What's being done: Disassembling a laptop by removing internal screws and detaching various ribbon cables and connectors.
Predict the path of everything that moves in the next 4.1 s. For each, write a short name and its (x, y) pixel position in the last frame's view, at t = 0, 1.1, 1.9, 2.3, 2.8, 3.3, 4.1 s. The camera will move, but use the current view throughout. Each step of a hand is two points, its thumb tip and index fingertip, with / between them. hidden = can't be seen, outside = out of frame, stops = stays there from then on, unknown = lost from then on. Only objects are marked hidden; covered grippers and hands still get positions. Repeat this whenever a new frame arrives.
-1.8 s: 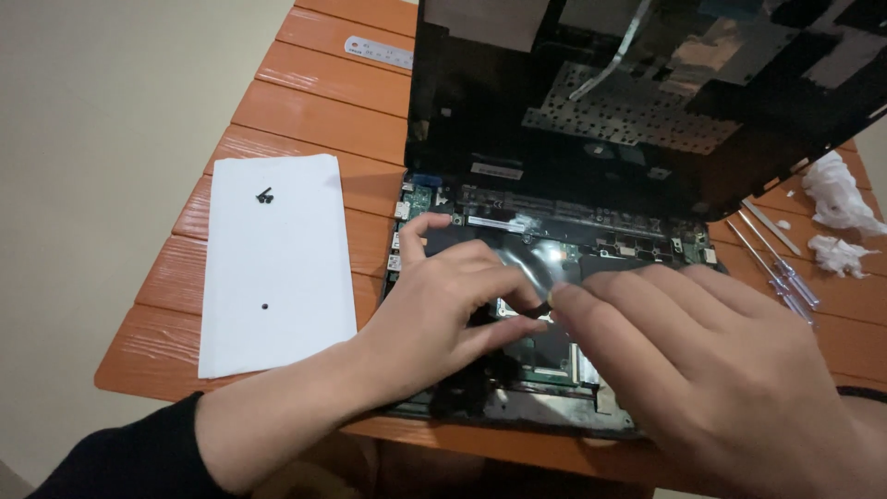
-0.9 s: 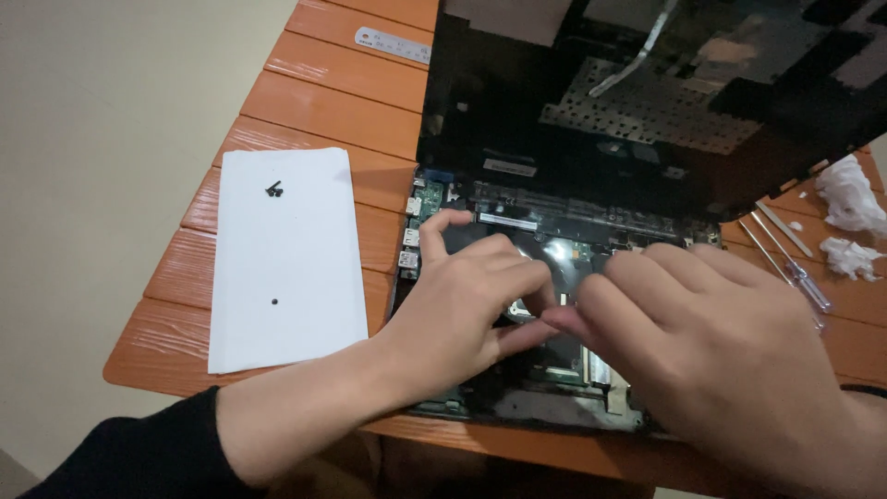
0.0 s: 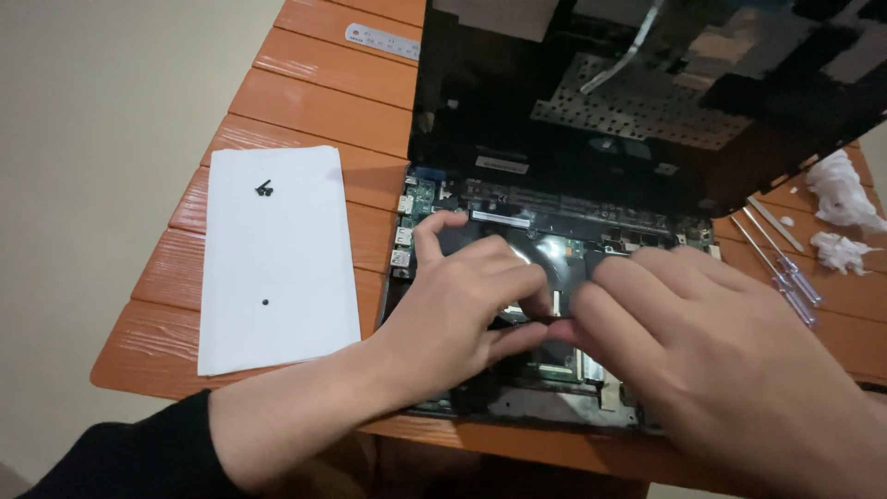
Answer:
black screwdriver with yellow cap: (549, 320) hidden hidden hidden (566, 330) (577, 326) (568, 309)
left hand: (550, 332)/(536, 317) (547, 325)/(530, 320) (538, 317)/(526, 313) (538, 325)/(520, 315) (458, 426)/(467, 364) (421, 420)/(442, 370) (420, 413)/(436, 374)
right hand: (564, 345)/(612, 338) (526, 339)/(568, 330) (550, 307)/(557, 309) (559, 319)/(570, 325) (522, 339)/(529, 327) (556, 352)/(573, 309) (582, 311)/(549, 309)

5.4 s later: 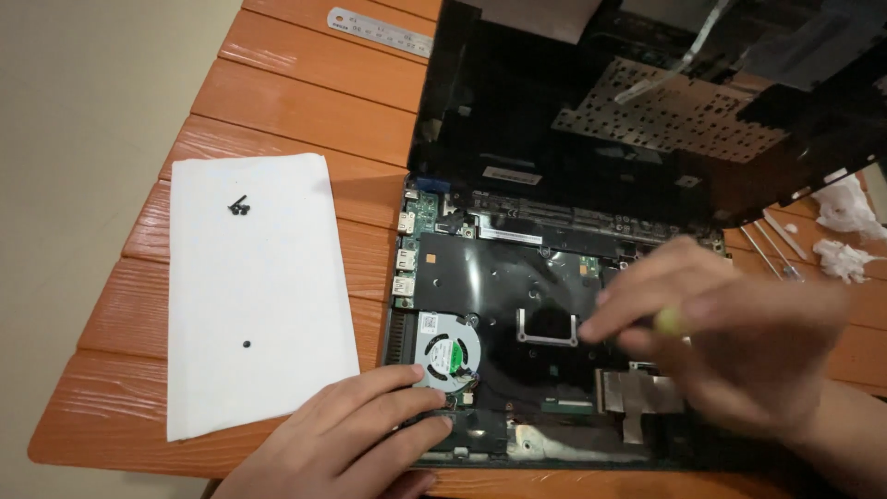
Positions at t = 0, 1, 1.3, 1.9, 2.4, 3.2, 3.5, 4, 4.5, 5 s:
black screwdriver with yellow cap: (651, 326) (609, 339) (608, 338) (609, 334) (610, 344) (604, 346) (606, 349) (612, 340) (623, 310) (633, 353)
right hand: (631, 332)/(680, 307) (602, 361)/(627, 325) (602, 367)/(630, 312) (604, 366)/(640, 317) (593, 371)/(641, 335) (607, 354)/(625, 336) (583, 363)/(631, 334) (591, 367)/(635, 328) (640, 336)/(684, 296) (609, 369)/(647, 358)

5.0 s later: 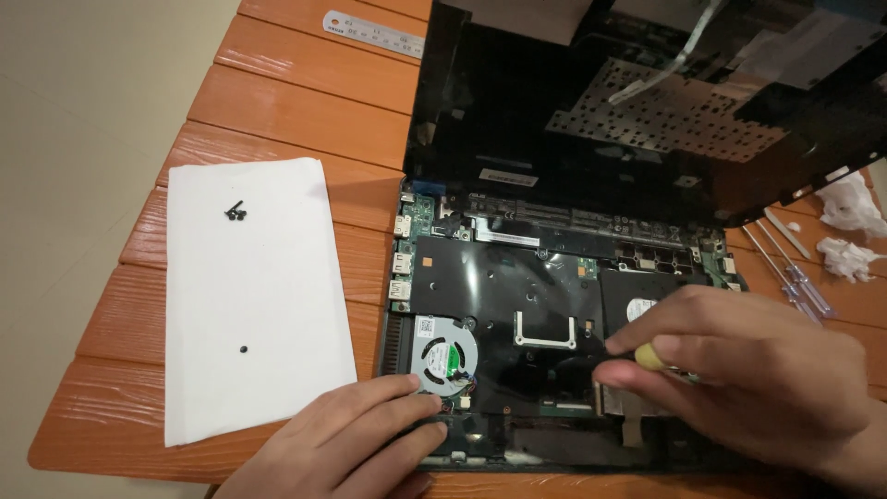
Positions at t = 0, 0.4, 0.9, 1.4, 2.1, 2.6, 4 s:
left hand: (430, 474)/(444, 425) (431, 475)/(444, 425) (431, 474)/(442, 426) (440, 482)/(451, 423) (527, 430)/(512, 347) (541, 427)/(524, 366) (533, 433)/(549, 369)
right hand: (607, 373)/(645, 361) (605, 378)/(647, 355) (606, 372)/(637, 345) (620, 374)/(653, 347) (599, 427)/(572, 344) (587, 411)/(585, 368) (577, 399)/(586, 368)

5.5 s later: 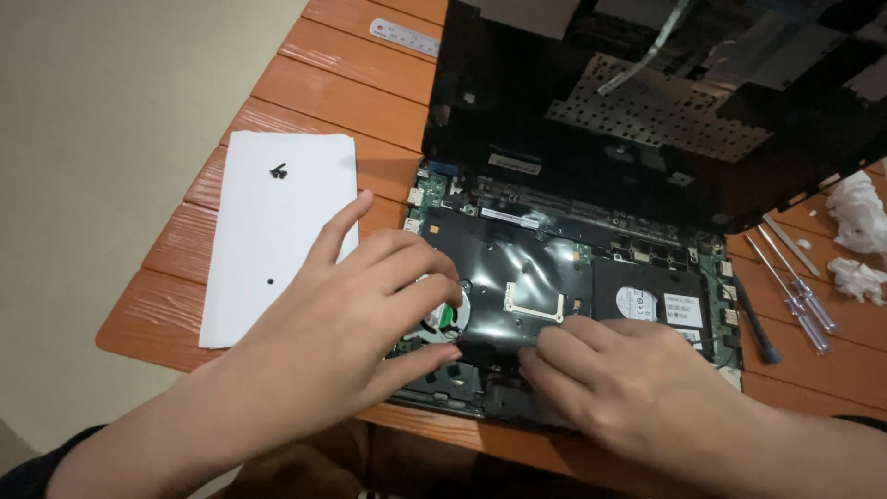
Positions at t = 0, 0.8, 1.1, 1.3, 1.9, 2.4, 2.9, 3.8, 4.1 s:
black screwdriver with yellow cap: hidden hidden hidden hidden hidden hidden hidden (547, 291) (519, 292)
black plastic motherboard cover sheet: (513, 287) (509, 281) (510, 280) (507, 278) (496, 271) stops
left hand: (458, 353)/(445, 311) (458, 342)/(448, 314) (457, 339)/(448, 310) (482, 373)/(474, 314) (474, 426)/(462, 336) (455, 410)/(437, 330) (455, 410)/(446, 329) (448, 442)/(492, 347) (446, 435)/(489, 345)
right hand: (530, 379)/(533, 360) (568, 348)/(584, 345) (568, 358)/(582, 345) (573, 390)/(559, 371) (577, 350)/(531, 357) (500, 345)/(463, 320) (495, 343)/(473, 318) (637, 273)/(601, 285) (587, 278)/(550, 301)

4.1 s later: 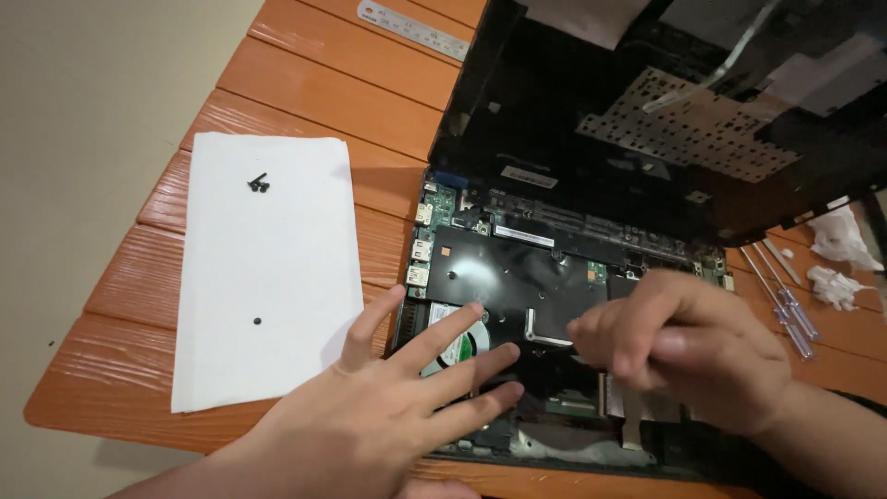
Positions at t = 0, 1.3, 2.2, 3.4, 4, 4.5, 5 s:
black screwdriver with yellow cap: (582, 352) hidden hidden hidden (594, 354) (605, 354) (607, 352)
left hand: outside/(516, 387) (479, 491)/(517, 385) (484, 496)/(512, 386) (573, 361)/(565, 352) (573, 373)/(551, 355) (596, 375)/(617, 348) (594, 376)/(577, 354)
right hand: (664, 338)/(626, 367) (635, 368)/(595, 397) (593, 366)/(611, 298) (601, 358)/(561, 334) (599, 404)/(638, 337) (651, 400)/(634, 337) (611, 420)/(652, 350)

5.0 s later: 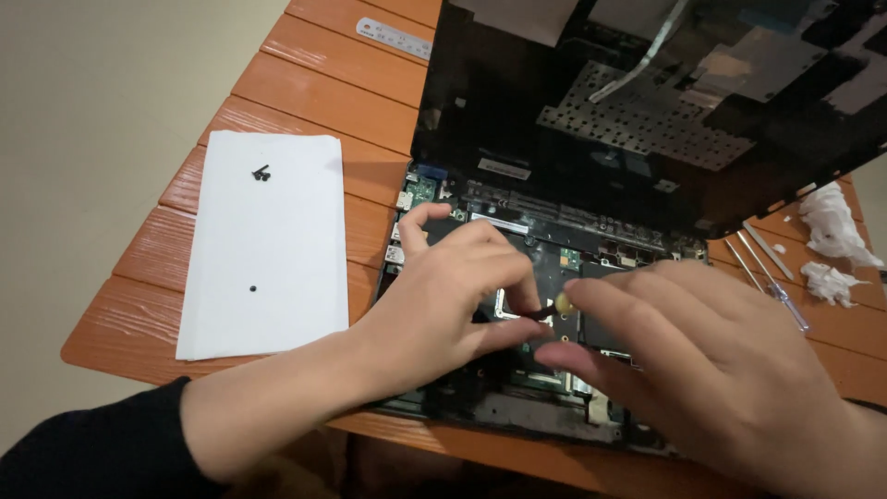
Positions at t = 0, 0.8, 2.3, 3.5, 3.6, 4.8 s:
black screwdriver with yellow cap: (549, 310) (540, 309) hidden (577, 307) (571, 312) (546, 297)
left hand: (545, 337)/(527, 315) (542, 336)/(536, 317) (524, 338)/(504, 315) (477, 380)/(488, 345) (486, 384)/(482, 344) (497, 428)/(492, 337)
right hand: (547, 367)/(576, 300) (568, 348)/(568, 336) (514, 334)/(501, 305) (551, 335)/(675, 267) (550, 332)/(644, 273) (536, 326)/(584, 270)

